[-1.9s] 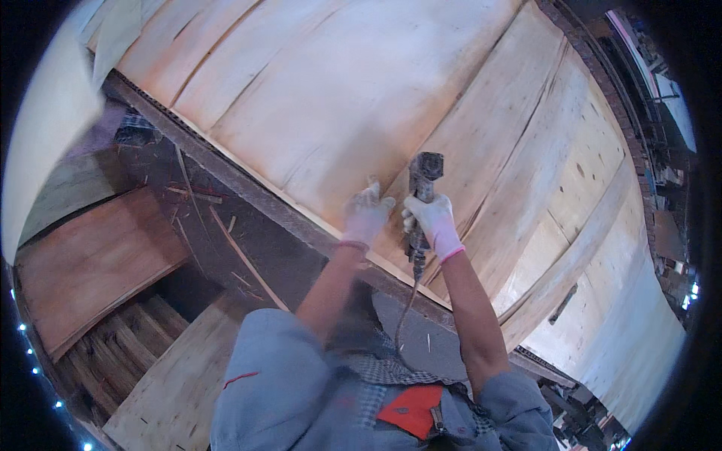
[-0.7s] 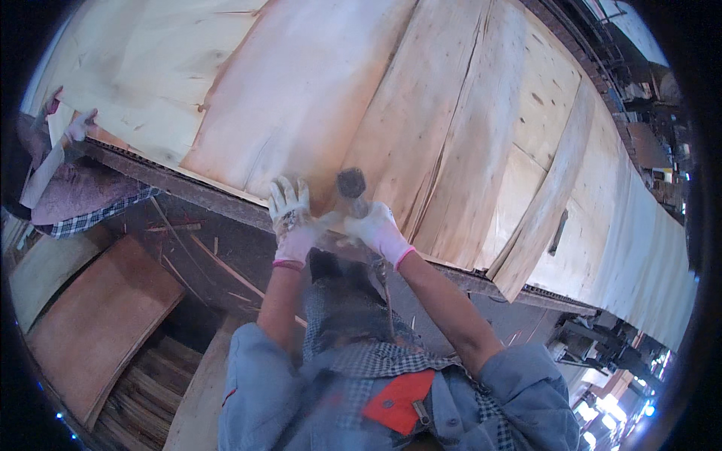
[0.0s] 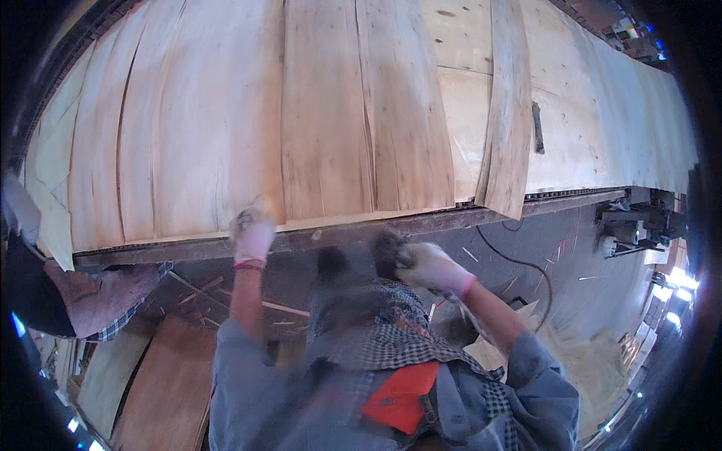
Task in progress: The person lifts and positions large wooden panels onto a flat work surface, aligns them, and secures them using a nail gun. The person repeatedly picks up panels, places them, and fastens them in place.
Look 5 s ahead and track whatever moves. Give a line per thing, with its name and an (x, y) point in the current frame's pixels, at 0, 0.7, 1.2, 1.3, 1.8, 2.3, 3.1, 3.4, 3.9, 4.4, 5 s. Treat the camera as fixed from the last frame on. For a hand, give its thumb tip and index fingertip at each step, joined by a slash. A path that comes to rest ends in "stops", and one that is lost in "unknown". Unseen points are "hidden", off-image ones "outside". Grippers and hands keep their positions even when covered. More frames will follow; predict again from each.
pneumatic nail gun: (391, 255) (503, 291) (548, 258) (556, 255) (570, 233) (559, 219) (554, 221) (554, 220) (556, 225) (570, 231) (608, 299)
narrow reddish veneer plank: (510, 107) (510, 107) (519, 103) (520, 100) (524, 109) (485, 86) (477, 78) (474, 70) (470, 88) (505, 74) (505, 74)
left hand: (282, 216)/(271, 199) (401, 224)/(372, 220) (497, 213)/(486, 208) (501, 204)/(490, 200) (490, 223)/(478, 211) (466, 222)/(458, 213) (465, 205)/(451, 202) (453, 184)/(456, 192) (447, 192)/(433, 186) (450, 209)/(442, 211) (521, 226)/(512, 226)
right hand: (399, 274)/(401, 263) (494, 304)/(496, 305) (539, 267)/(537, 271) (547, 265)/(545, 269) (564, 243)/(563, 245) (554, 235)/(555, 236) (551, 239)/(553, 239) (551, 236)/(553, 236) (550, 235)/(552, 239) (570, 242)/(571, 237) (602, 305)/(602, 302)

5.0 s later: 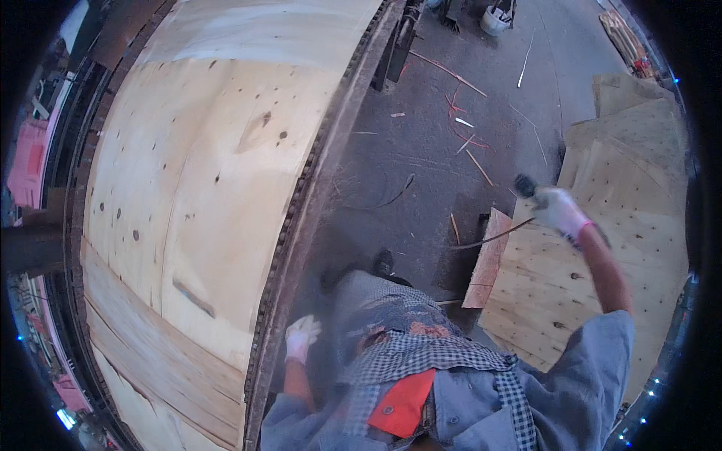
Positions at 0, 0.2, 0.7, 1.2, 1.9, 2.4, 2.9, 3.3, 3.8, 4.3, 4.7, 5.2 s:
pneumatic nail gun: (530, 189) (580, 114) (444, 113) (414, 158) hidden hidden hidden hidden hidden hidden hidden hidden
dark metal veneer knife: (194, 298) (194, 298) (194, 298) (194, 298) (194, 298) (194, 298) (194, 298) (194, 298) (194, 298) (196, 276) (325, 387) outside
left hand: (309, 324)/(310, 323) (337, 244)/(333, 241) (366, 195)/(363, 199) (390, 193)/(388, 192) (383, 180)/(379, 176) (413, 184)/(411, 179) (361, 183)/(347, 181) (358, 239)/(338, 257) (337, 312)/(334, 316) (364, 357)/(366, 357) (335, 385)/(332, 387) outside
right hand: (526, 220)/(525, 208) (580, 129)/(580, 118) (451, 122)/(447, 112) (410, 157)/(413, 161) (364, 126)/(362, 122) (432, 167)/(428, 169) (447, 136)/(443, 140) (365, 127)/(367, 133) (207, 268)/(200, 247) (203, 265)/(197, 263) (340, 358)/(340, 359) (408, 424)/(411, 423)

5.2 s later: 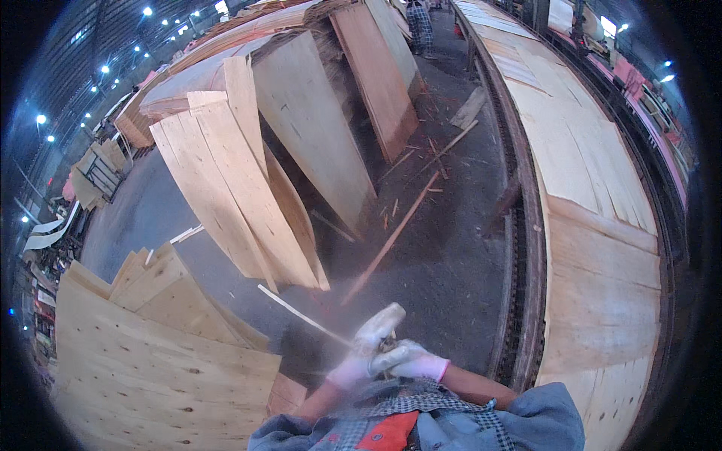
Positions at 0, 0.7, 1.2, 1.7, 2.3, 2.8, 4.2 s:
dark metal veneer knife: (387, 344) (439, 207) (397, 178) (456, 192) (610, 243) (623, 276) (588, 400)
long pale veneer panel: (314, 130) (314, 130) (291, 110) (357, 72) (565, 196) (559, 228) (548, 243)
left hand: (403, 350)/(399, 313) (284, 140)/(272, 146) (317, 161)/(312, 148) (397, 127)/(400, 121) (448, 187)/(460, 190) (473, 203)/(485, 204) (533, 186)/(532, 191)
right hand: (385, 369)/(378, 361) (437, 236)/(429, 229) (392, 208)/(394, 197) (401, 162)/(413, 153) (644, 257)/(657, 258) (650, 286)/(663, 302) unknown

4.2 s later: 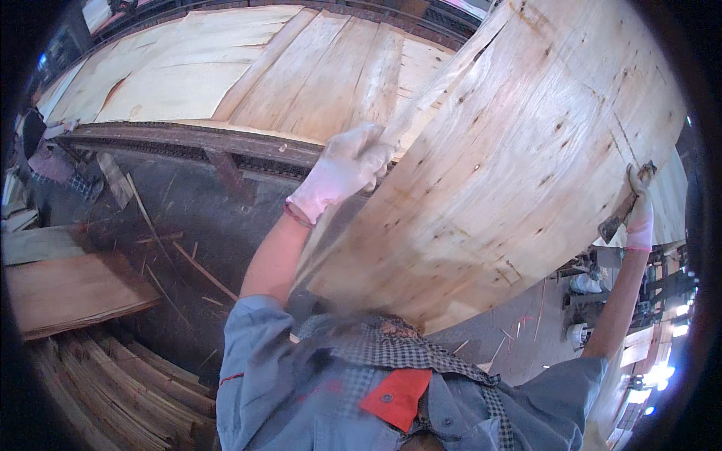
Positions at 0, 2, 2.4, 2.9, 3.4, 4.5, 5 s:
dark metal veneer knife: (627, 203) hidden hidden (464, 156) (429, 218) (447, 180) (447, 171)
long pale veneer panel: (508, 180) (454, 64) (379, 72) (407, 129) (400, 125) stops
thin veneer offcut strip: (389, 141) (319, 167) stops
left hand: (393, 148)/(388, 150) (324, 136)/(284, 101) (305, 135)/(311, 107) (397, 213)/(394, 211) (345, 188)/(344, 186) (362, 155)/(365, 166) (364, 165)/(365, 180)
right hand: (633, 169)/(634, 159) (596, 42)/(597, 25) (502, 54)/(498, 33) (464, 155)/(461, 149) (421, 209)/(417, 211) (437, 170)/(437, 173) (435, 166)/(436, 168)

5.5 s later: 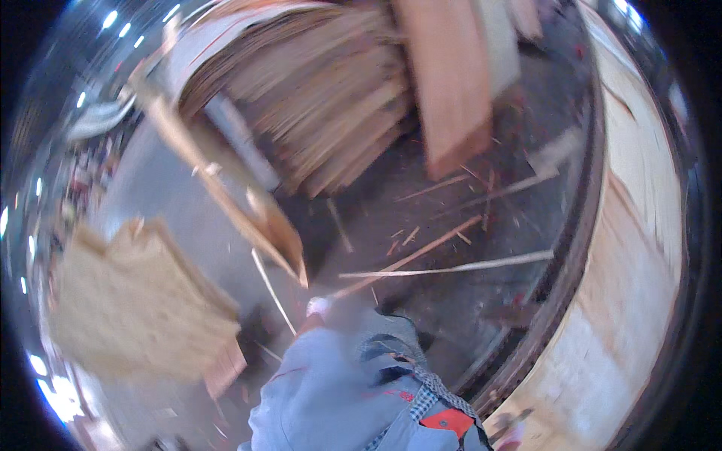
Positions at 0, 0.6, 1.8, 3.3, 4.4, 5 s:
dark metal veneer knife: (511, 426) (311, 297) (227, 359) (78, 345) hidden (139, 379)
wide knotty veneer sheet: (135, 310) (135, 310) (135, 310) (135, 310) (130, 303) (120, 312)
left hand: (334, 300)/(329, 303) (239, 355)/(244, 358) (180, 430)/(183, 428) (104, 354)/(105, 348) (125, 357)/(125, 352) (115, 361)/(119, 366)
right hand: (515, 404)/(505, 411) (308, 307)/(308, 294) (225, 361)/(227, 357) (80, 348)/(80, 350) (100, 368)/(96, 362) (140, 384)/(138, 371)

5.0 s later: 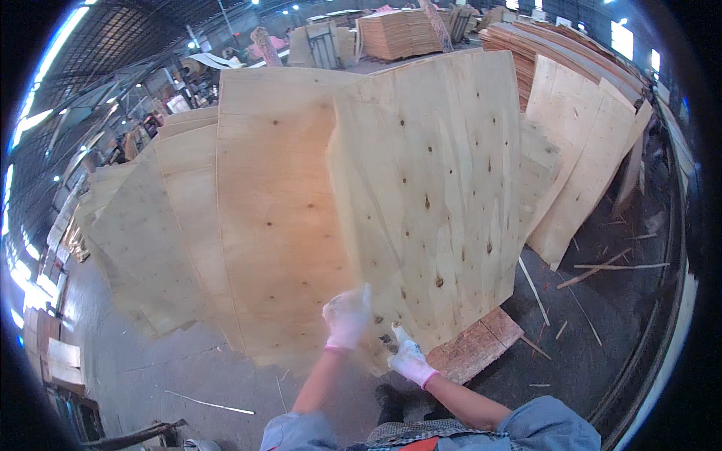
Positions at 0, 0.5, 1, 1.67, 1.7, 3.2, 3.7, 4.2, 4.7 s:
wide knotty veneer sheet: (429, 197) (423, 189) (465, 215) (555, 254) (559, 258) hidden hidden hidden hidden
left hand: (369, 289)/(358, 306) (422, 323)/(411, 327) (452, 354)/(442, 353) (519, 402)/(515, 394) (520, 404)/(519, 394) (622, 397)/(622, 401) unknown
right hand: (392, 355)/(396, 325) (388, 347)/(399, 325) (409, 351)/(420, 339) (472, 386)/(478, 378) (474, 387)/(480, 381) unknown

